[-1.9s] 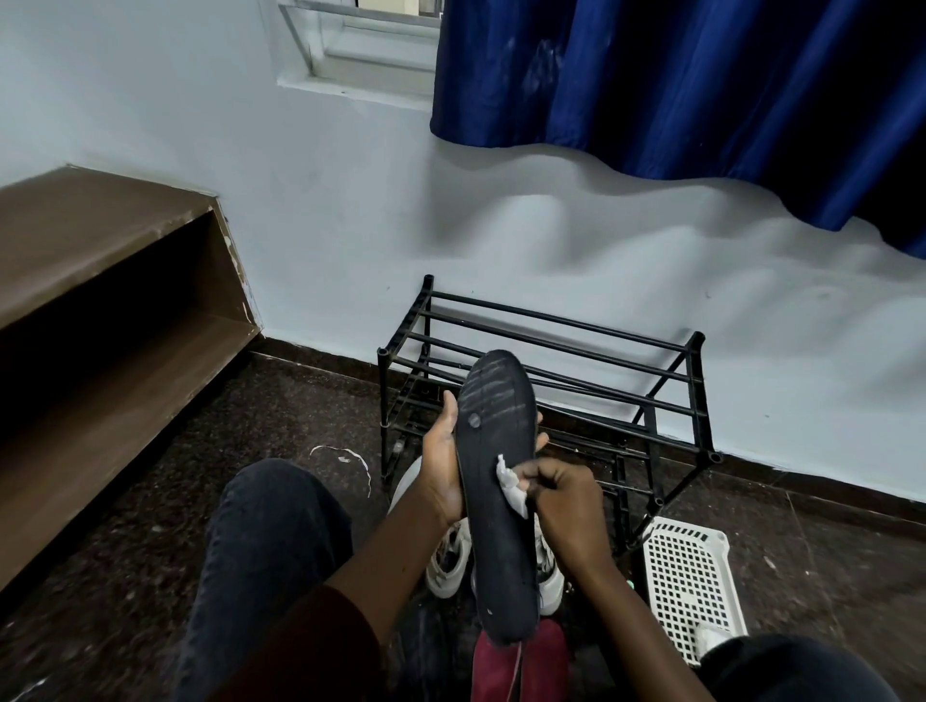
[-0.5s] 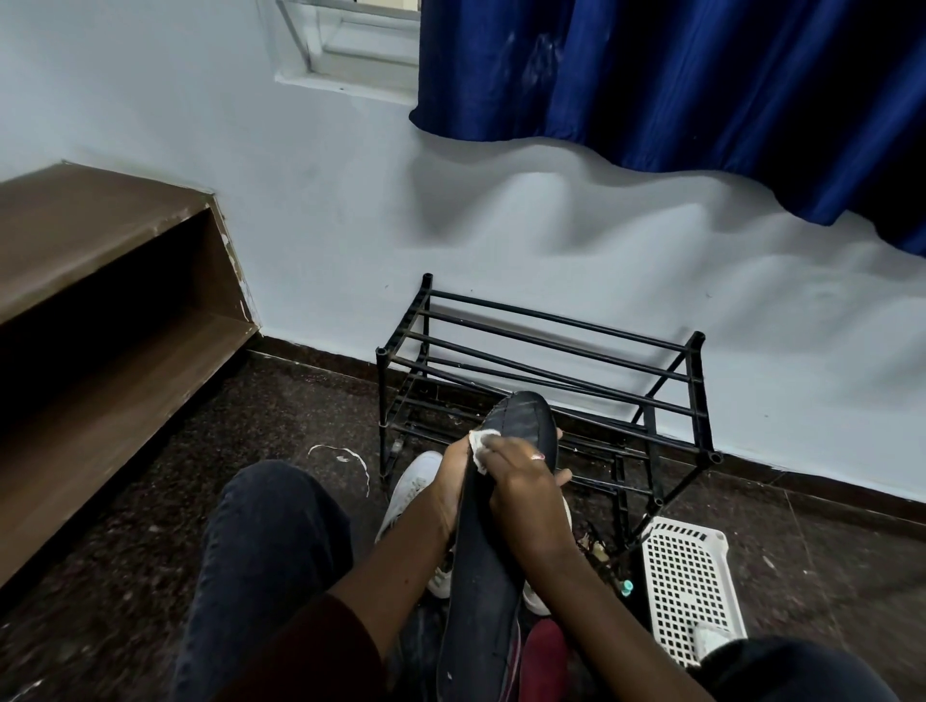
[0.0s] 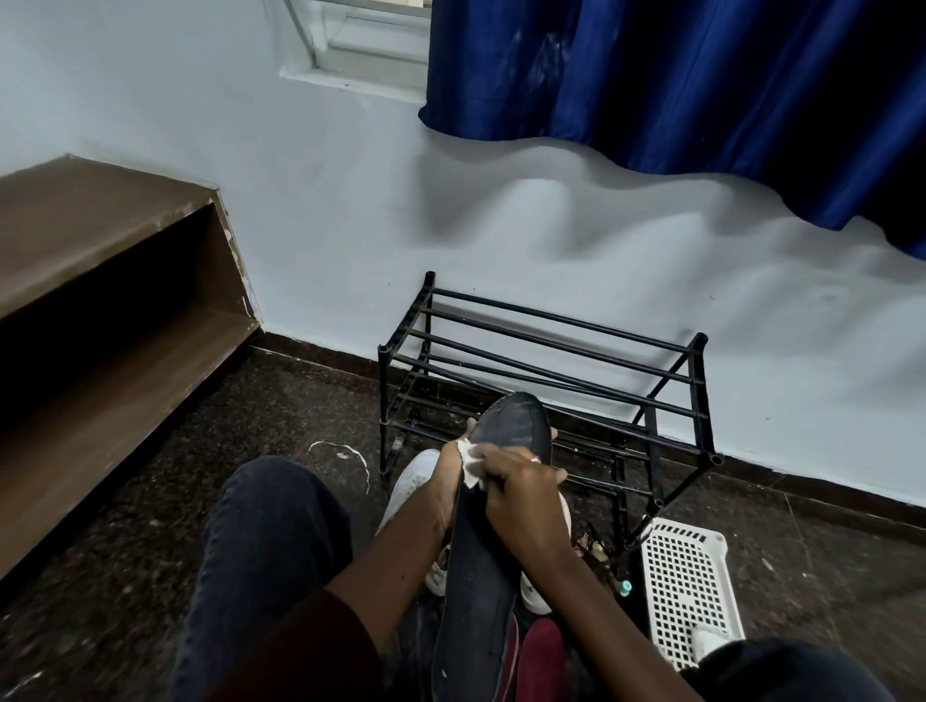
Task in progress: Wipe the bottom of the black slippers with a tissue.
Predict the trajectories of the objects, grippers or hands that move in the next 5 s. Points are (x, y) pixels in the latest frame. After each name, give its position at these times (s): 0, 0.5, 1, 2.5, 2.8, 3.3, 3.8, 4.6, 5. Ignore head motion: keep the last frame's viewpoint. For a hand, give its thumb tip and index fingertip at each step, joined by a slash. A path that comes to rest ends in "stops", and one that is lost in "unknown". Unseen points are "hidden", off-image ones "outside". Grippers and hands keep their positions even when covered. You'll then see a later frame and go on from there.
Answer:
black slipper insole with a round spot: (483, 557) (486, 561) (478, 559) (497, 551) (510, 551) (505, 548) (492, 551) (490, 550) (470, 548)
white tissue: (472, 462) (503, 409) (475, 447) (525, 413) (530, 419) (534, 405) (506, 408) (522, 398) (459, 465)
left hand: (510, 429)/(501, 440) (481, 417)/(521, 441) (466, 400)/(527, 444) (487, 404)/(549, 426) (475, 405)/(539, 424) (483, 404)/(544, 425) (483, 404)/(542, 430) (485, 405)/(542, 427) (457, 396)/(514, 423)
right hand: (494, 479)/(469, 468) (510, 443)/(499, 442) (487, 471)/(478, 468) (527, 459)/(525, 439) (527, 477)/(526, 456) (543, 441)/(534, 425) (519, 453)/(512, 425) (521, 449)/(521, 420) (477, 518)/(449, 477)

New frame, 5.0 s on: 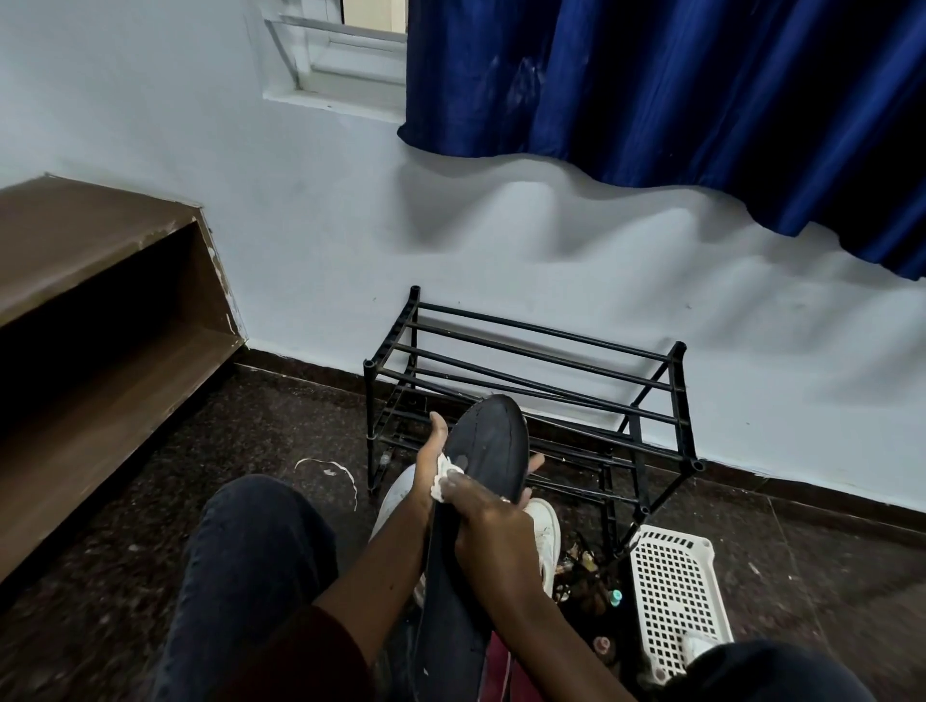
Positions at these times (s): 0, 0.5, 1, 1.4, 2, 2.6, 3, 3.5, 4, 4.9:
black slipper insole with a round spot: (457, 562) (476, 550) (459, 548) (474, 543) (481, 537) (483, 525) (482, 527) (478, 526) (479, 530) (477, 521)
white tissue: (444, 478) (504, 402) (453, 487) (501, 405) (499, 410) (468, 479) (463, 435) (464, 450) (477, 444) (464, 449)
left hand: (441, 409)/(498, 435) (475, 408)/(519, 426) (454, 402)/(501, 434) (449, 414)/(508, 429) (460, 408)/(512, 424) (445, 406)/(507, 424) (435, 397)/(505, 419) (459, 394)/(523, 418) (463, 408)/(523, 426) (455, 399)/(518, 426)
right hand: (463, 530)/(434, 490) (499, 472)/(504, 432) (466, 529)/(442, 498) (508, 429)/(510, 391) (511, 429)/(504, 411) (487, 488)/(477, 485) (488, 462)/(463, 462) (480, 477)/(461, 459) (492, 477)/(475, 474) (475, 494)/(453, 468)

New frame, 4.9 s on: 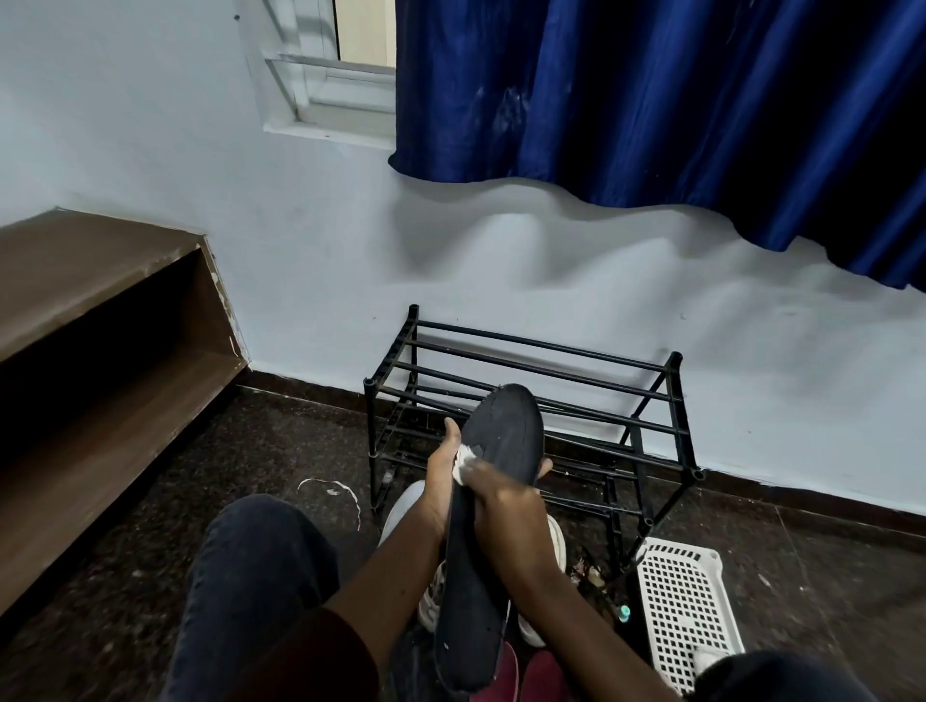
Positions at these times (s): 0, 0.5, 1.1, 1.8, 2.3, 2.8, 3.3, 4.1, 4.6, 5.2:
black slipper insole with a round spot: (477, 536) (483, 526) (489, 499) (489, 455) (495, 467) (470, 468) (463, 489) (420, 564) (411, 587) (432, 563)
white tissue: (463, 463) (487, 452) (465, 509) (468, 479) (515, 407) (449, 523) (446, 508) (415, 660) (450, 592) (418, 611)
left hand: (453, 414)/(516, 439) (487, 405)/(534, 438) (467, 424)/(510, 442) (446, 413)/(515, 432) (482, 426)/(524, 437) (429, 419)/(491, 428) (424, 458)/(486, 474) (379, 522)/(444, 542) (376, 538)/(434, 549) (389, 525)/(458, 538)
right hand: (474, 508)/(452, 483) (498, 477)/(485, 446) (456, 580)/(445, 540) (465, 532)/(450, 502) (521, 431)/(522, 400) (454, 578)/(438, 538) (445, 545)/(436, 523) outside/(403, 675) (451, 627)/(445, 569) (430, 615)/(412, 600)

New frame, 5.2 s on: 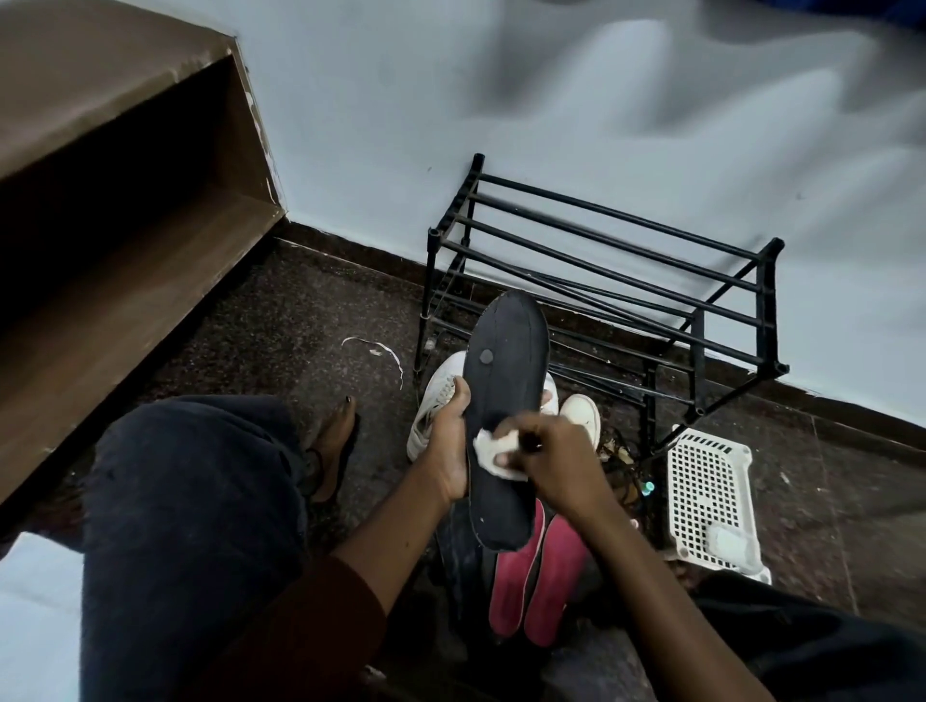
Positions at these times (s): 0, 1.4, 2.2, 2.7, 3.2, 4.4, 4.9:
black slipper insole with a round spot: (503, 417) (496, 416) (483, 411) (454, 434) (398, 494) (414, 497) (414, 497)
black slipper insole with pale streaks: (460, 564) (460, 564) (460, 564) (460, 564) (460, 564) (479, 498) (523, 515)
white tissue: (496, 454) (481, 462) (491, 445) (500, 480) (401, 580) (471, 587) (486, 564)
left hand: (463, 375)/(529, 398) (452, 378)/(518, 399) (443, 386)/(497, 412) (415, 412)/(459, 440) (375, 534)/(364, 524) (456, 571)/(441, 569) (478, 545)/(492, 554)
right hand: (506, 459)/(493, 444) (484, 459)/(486, 463) (501, 457)/(498, 454) (495, 491)/(496, 481) (404, 591)/(401, 583) (470, 597)/(470, 590) (493, 572)/(489, 564)

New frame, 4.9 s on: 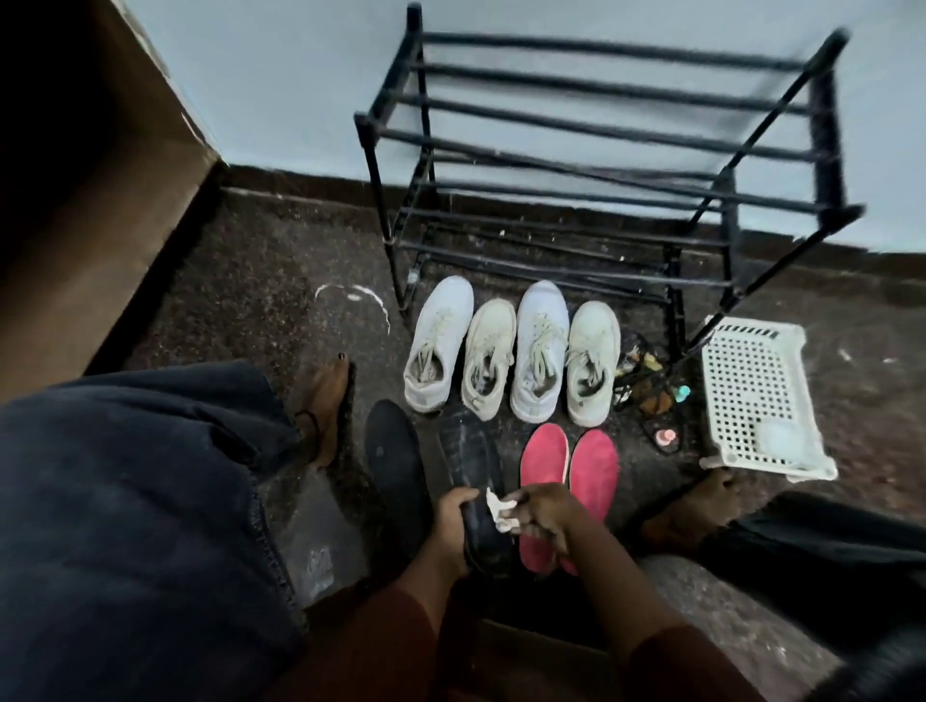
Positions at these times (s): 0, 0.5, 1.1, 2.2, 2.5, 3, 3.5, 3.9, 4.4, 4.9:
black slipper insole with pale streaks: (476, 489) (513, 331) (566, 180) (567, 106) (549, 113) (534, 118) (545, 144) (538, 111) (516, 58) (526, 99)
white tissue: (501, 511) (585, 377) (618, 226) (663, 99) (634, 101) (613, 121) (640, 131) (619, 151) (609, 113) (665, 55)
left hand: (487, 493)/(505, 500) (545, 345)/(558, 360) (609, 237)/(615, 200) (666, 138)/(653, 123) (635, 149)/(627, 126) (617, 154)/(602, 133) (624, 191)/(609, 186) (597, 94)/(592, 118) (594, 138)/(582, 64) (489, 28)/(591, 58)
right hand: (510, 518)/(503, 511) (571, 378)/(586, 367) (631, 208)/(624, 190) (649, 176)/(652, 134) (660, 126)/(651, 123) (651, 110)/(648, 104) (687, 122)/(695, 109) (658, 67)/(655, 76) (625, 134)/(640, 102) (684, 2)/(681, 4)

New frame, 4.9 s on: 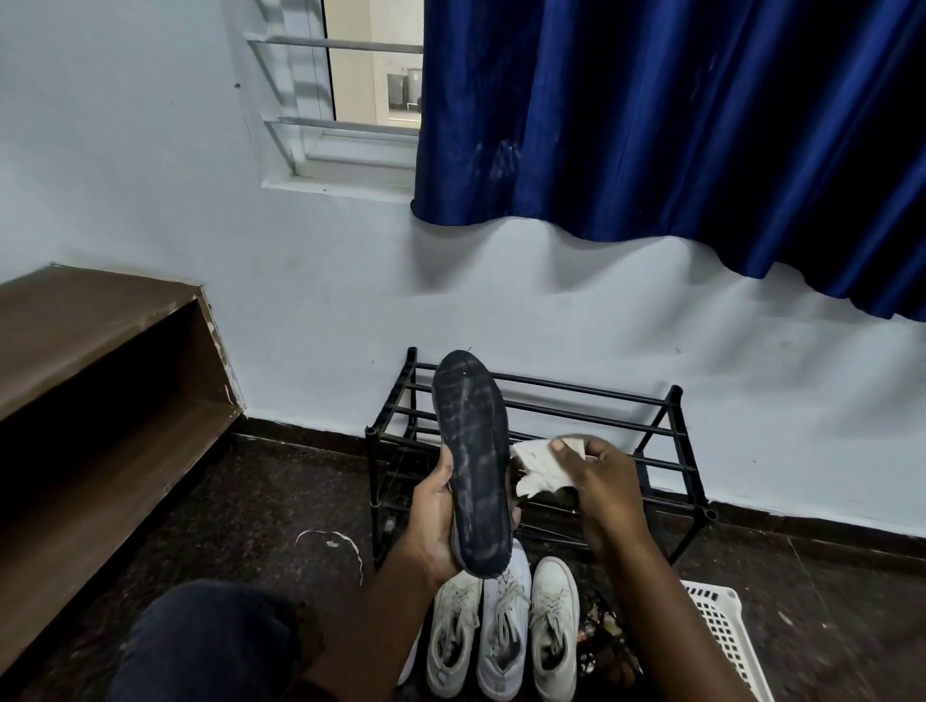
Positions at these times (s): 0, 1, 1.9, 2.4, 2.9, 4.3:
black slipper insole with pale streaks: (477, 463) (482, 457) (475, 452) (479, 447) (489, 449) (473, 454)
white tissue: (547, 465) (469, 486) (450, 517) (458, 494) (466, 480) (467, 538)
right hand: (552, 442)/(551, 443) (470, 504)/(453, 460) (470, 536)/(442, 537) (475, 516)/(452, 521) (487, 500)/(460, 490) (478, 569)/(463, 564)

